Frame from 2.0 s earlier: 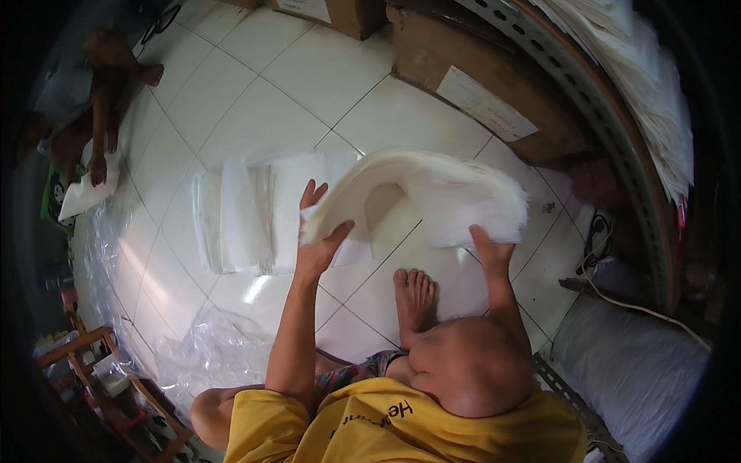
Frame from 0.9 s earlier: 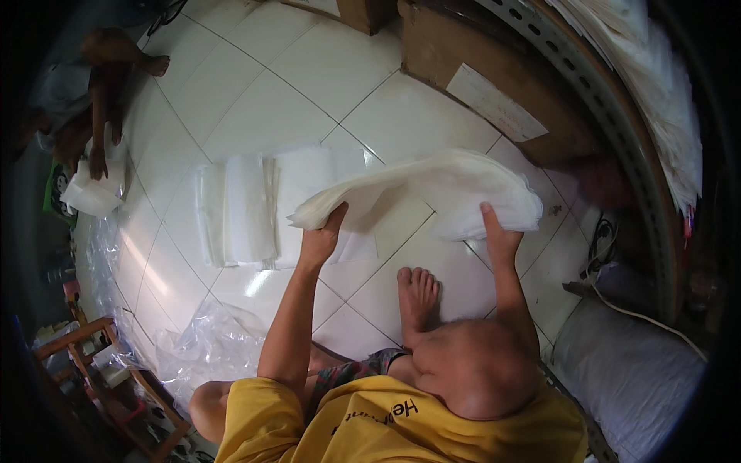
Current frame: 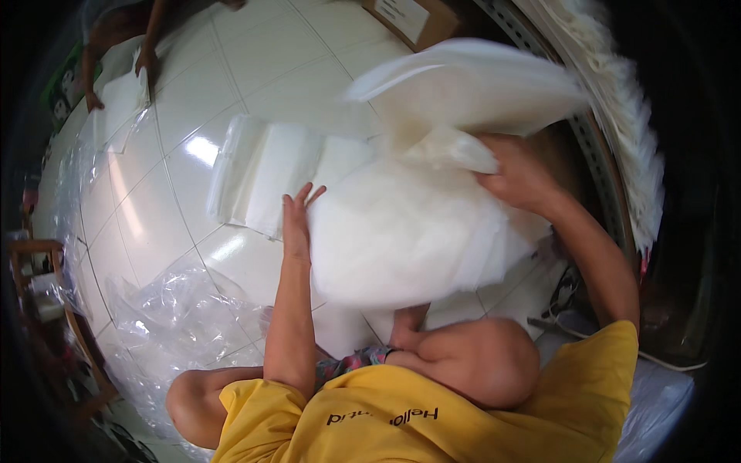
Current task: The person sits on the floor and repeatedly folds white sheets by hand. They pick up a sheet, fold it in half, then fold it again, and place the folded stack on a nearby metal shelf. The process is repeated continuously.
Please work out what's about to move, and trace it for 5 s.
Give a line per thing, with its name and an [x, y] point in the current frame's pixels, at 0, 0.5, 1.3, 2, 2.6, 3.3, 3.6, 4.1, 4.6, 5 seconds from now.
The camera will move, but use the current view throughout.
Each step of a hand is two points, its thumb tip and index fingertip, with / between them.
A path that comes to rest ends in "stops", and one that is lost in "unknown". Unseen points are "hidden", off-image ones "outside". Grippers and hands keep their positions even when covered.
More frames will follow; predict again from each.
stack of white translucent sheets: [428, 185] [508, 163] [415, 230] [466, 189] [446, 199] [445, 194] [427, 222] [445, 225] [407, 99] outside
left hand: [283, 195]/[316, 185] [371, 208]/[374, 178] [360, 228]/[351, 224] [412, 193]/[391, 159] [406, 206]/[398, 197] [389, 161]/[384, 165] [382, 194]/[372, 187] [414, 196]/[407, 195] [303, 64]/[307, 65] outside
right hand: [469, 194]/[463, 171] [597, 160]/[584, 108] [471, 219]/[470, 215] [485, 228]/[500, 216] [476, 228]/[495, 215] [513, 214]/[511, 208] [491, 221]/[483, 221] [488, 225]/[486, 220] [499, 106]/[497, 90] outside

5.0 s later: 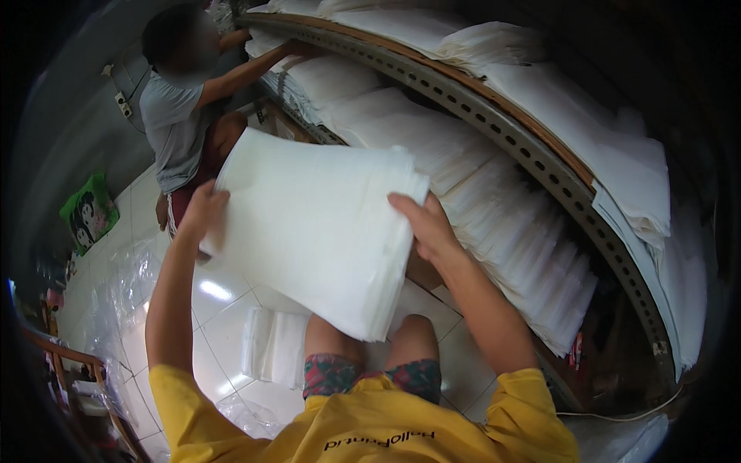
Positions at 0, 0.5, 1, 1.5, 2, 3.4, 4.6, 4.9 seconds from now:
stack of white translucent sheets: [315, 226] [367, 138] [388, 138] [379, 125] [378, 129] hidden hidden hidden
stack of white translucent sheets: [280, 347] [280, 347] [280, 347] [280, 347] [280, 347] [313, 351] [306, 346] [304, 345]
left hand: [227, 193]/[230, 187] [309, 87]/[308, 84] [358, 99]/[354, 91] [388, 139]/[384, 126] [281, 344]/[279, 343] [302, 359]/[298, 338] [274, 347]/[263, 333] [274, 348]/[274, 335]
right hand: [394, 195]/[392, 183] [455, 119]/[455, 121] [490, 128]/[486, 128] [416, 123]/[423, 123] [418, 125]/[422, 125] [363, 344]/[371, 340] [352, 343]/[359, 341] [347, 343]/[360, 341]

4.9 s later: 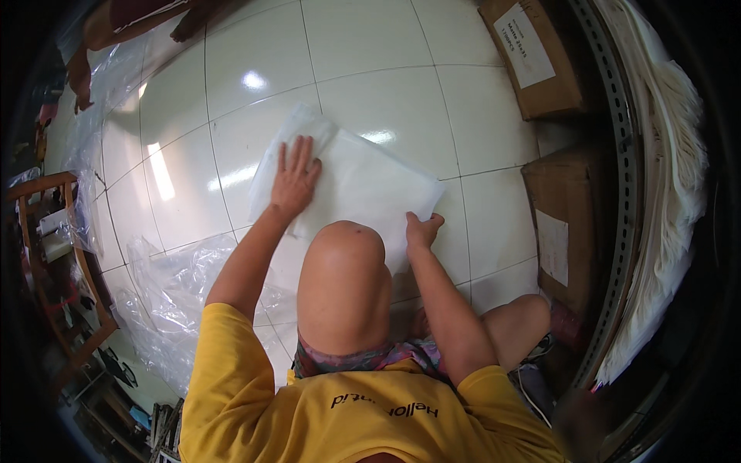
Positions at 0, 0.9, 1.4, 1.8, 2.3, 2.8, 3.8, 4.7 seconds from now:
stack of white translucent sheets: [347, 185] [340, 177] [353, 171] [368, 182] [332, 288] [383, 366] [483, 385] [621, 443]
left hand: [310, 181]/[317, 162] [298, 180]/[301, 144] [301, 190]/[289, 157] [254, 231]/[240, 217] [185, 307]/[181, 291] [173, 406]/[123, 369] [424, 283]/[429, 246] unknown
right hand: [409, 211]/[423, 213] [391, 208]/[395, 207] [416, 182]/[421, 181] [432, 132]/[435, 122] [446, 148]/[446, 131] [468, 181]/[462, 164] [593, 220]/[594, 188] unknown

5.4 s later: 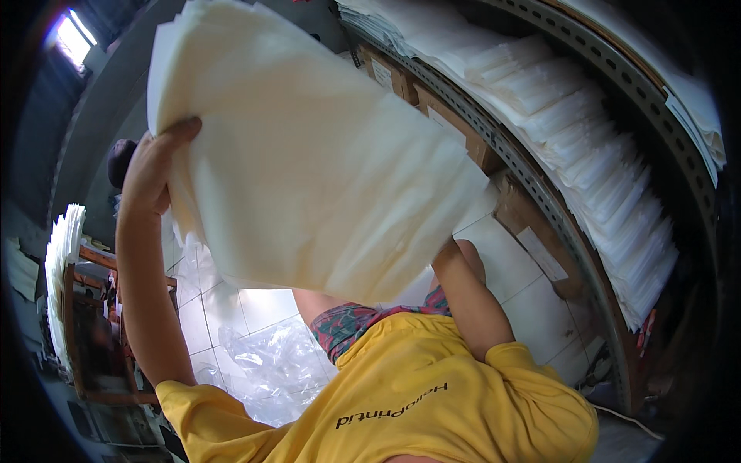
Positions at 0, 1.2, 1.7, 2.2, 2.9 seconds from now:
stack of white translucent sheets: [313, 162] [397, 298] stops
left hand: [195, 122]/[199, 120] [351, 301]/[351, 301] [345, 293]/[348, 300] stops
right hand: [442, 187]/[404, 174] [438, 284]/[453, 267] [423, 289]/[433, 277] [444, 287]/[454, 280] [420, 295]/[440, 275]

